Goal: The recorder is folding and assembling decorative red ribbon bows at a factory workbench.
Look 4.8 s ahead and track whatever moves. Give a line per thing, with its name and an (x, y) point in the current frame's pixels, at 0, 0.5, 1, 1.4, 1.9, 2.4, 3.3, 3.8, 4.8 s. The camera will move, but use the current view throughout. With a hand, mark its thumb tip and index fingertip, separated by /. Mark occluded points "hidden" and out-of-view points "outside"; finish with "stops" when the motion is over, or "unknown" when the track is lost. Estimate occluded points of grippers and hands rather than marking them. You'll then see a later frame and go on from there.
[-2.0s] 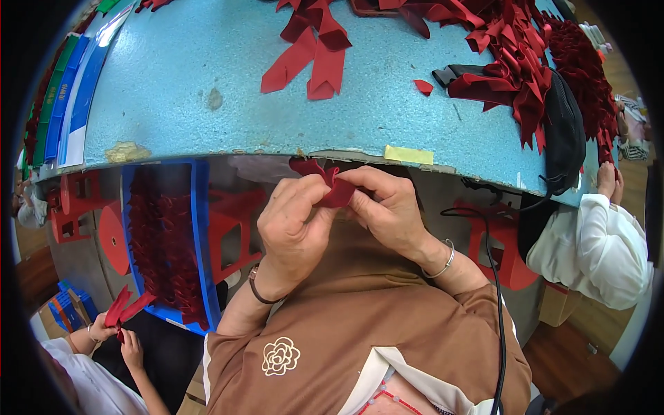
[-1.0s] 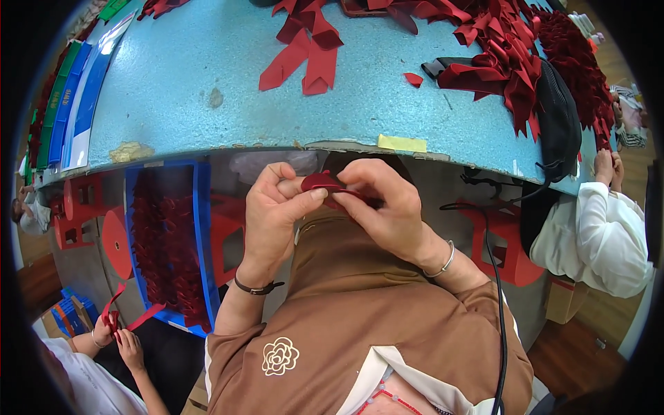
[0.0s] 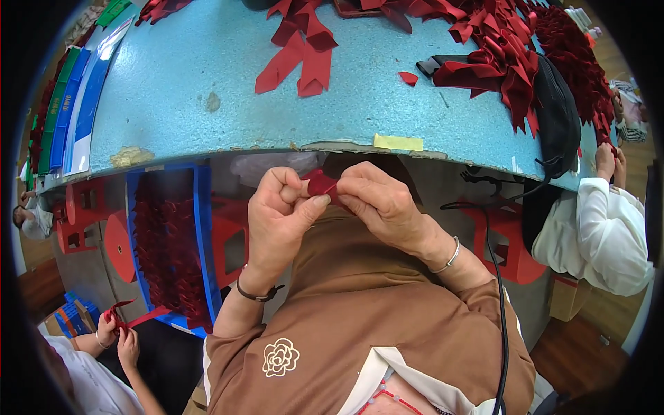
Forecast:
red ribbon bow: (323, 186) (331, 178) (339, 179) (338, 186) (338, 188) (345, 196) (356, 189) (357, 197) (352, 219)
left hand: (321, 198)/(302, 183) (331, 203)/(314, 170) (343, 199)/(307, 163) (339, 201)/(311, 184) (340, 203)/(309, 184) (339, 208)/(308, 193) (325, 191)/(311, 173) (334, 211)/(326, 200) (339, 209)/(341, 205)
right hand: (342, 198)/(337, 187) (347, 188)/(345, 177) (354, 191)/(358, 181) (359, 200)/(360, 190) (358, 203)/(359, 192) (364, 212)/(366, 203) (385, 193)/(387, 188) (377, 200)/(379, 194) (371, 211)/(374, 207)

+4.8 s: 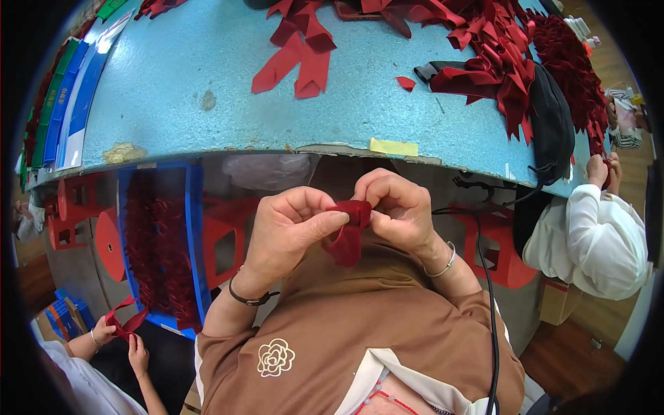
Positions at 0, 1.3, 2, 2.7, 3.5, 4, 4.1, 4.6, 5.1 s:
red ribbon bow: (349, 223) (367, 238) (352, 223) (284, 276) (220, 356) (212, 359) (209, 356) (209, 360) (216, 362)
left hand: (336, 213)/(338, 208) (353, 246)/(362, 222) (339, 233)/(348, 213) (270, 279)/(287, 261) (206, 359)/(213, 358) (205, 357)/(208, 357) (205, 357)/(208, 354) (205, 359)/(209, 357) (211, 361)/(216, 359)
right hand: (368, 215)/(371, 210) (387, 219)/(390, 213) (377, 204)/(376, 199) (305, 267)/(309, 257) (235, 356)/(230, 349) (221, 367)/(214, 358) (221, 364)/(212, 356) (215, 367)/(209, 358) (227, 371)/(223, 366)

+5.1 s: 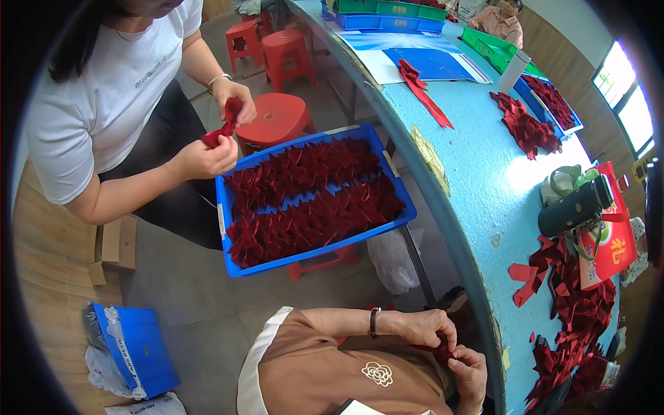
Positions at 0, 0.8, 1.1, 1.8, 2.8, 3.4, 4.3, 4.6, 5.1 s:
red ribbon bow: (442, 350) (463, 345) (459, 355) (510, 325) (534, 357) (534, 359) (534, 363) (533, 361) (529, 355)
left hand: (434, 345)/(448, 349) (456, 337)/(470, 340) (453, 349)/(466, 352) (506, 321)/(515, 316) (532, 353)/(535, 350) (531, 355)/(535, 352) (531, 360)/(535, 358) (531, 358)/(535, 356) (527, 351)/(532, 349)
right hand: (448, 361)/(449, 357) (475, 346)/(479, 338) (474, 354)/(477, 349) (524, 331)/(526, 328) (535, 361)/(546, 360) (537, 362)/(547, 362) (538, 362)/(544, 365) (534, 364)/(544, 365) (531, 360)/(540, 358)

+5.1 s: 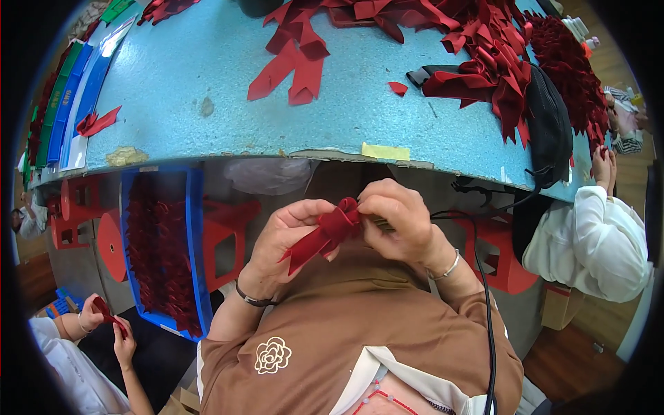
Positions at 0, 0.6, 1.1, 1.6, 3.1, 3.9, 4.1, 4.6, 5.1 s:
red ribbon bow: (334, 225) (240, 350) (218, 340) (223, 335) (311, 217) (344, 194) (346, 196) (342, 208) (332, 214)
left hand: (319, 225)/(333, 204) (229, 349)/(234, 336) (206, 346)/(205, 330) (206, 341)/(208, 324) (294, 227)/(297, 199) (320, 204)/(325, 177) (325, 211)/(330, 183) (330, 194)/(339, 189) (323, 198)/(330, 191)
right hand: (369, 209)/(370, 203) (249, 337)/(252, 341) (221, 318)/(225, 318) (227, 309)/(231, 309) (333, 206)/(331, 187) (365, 181)/(368, 160) (369, 179)/(371, 162) (362, 196)/(367, 183) (353, 210)/(360, 194)

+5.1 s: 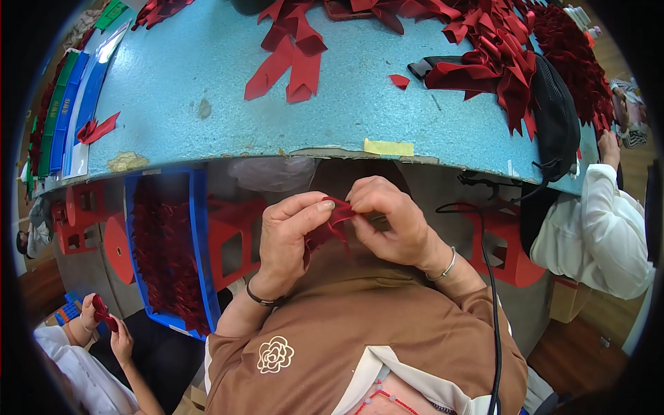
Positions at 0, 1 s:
red ribbon bow: (334, 219) (350, 219)
left hand: (325, 204)/(332, 196) (349, 228)/(347, 210)

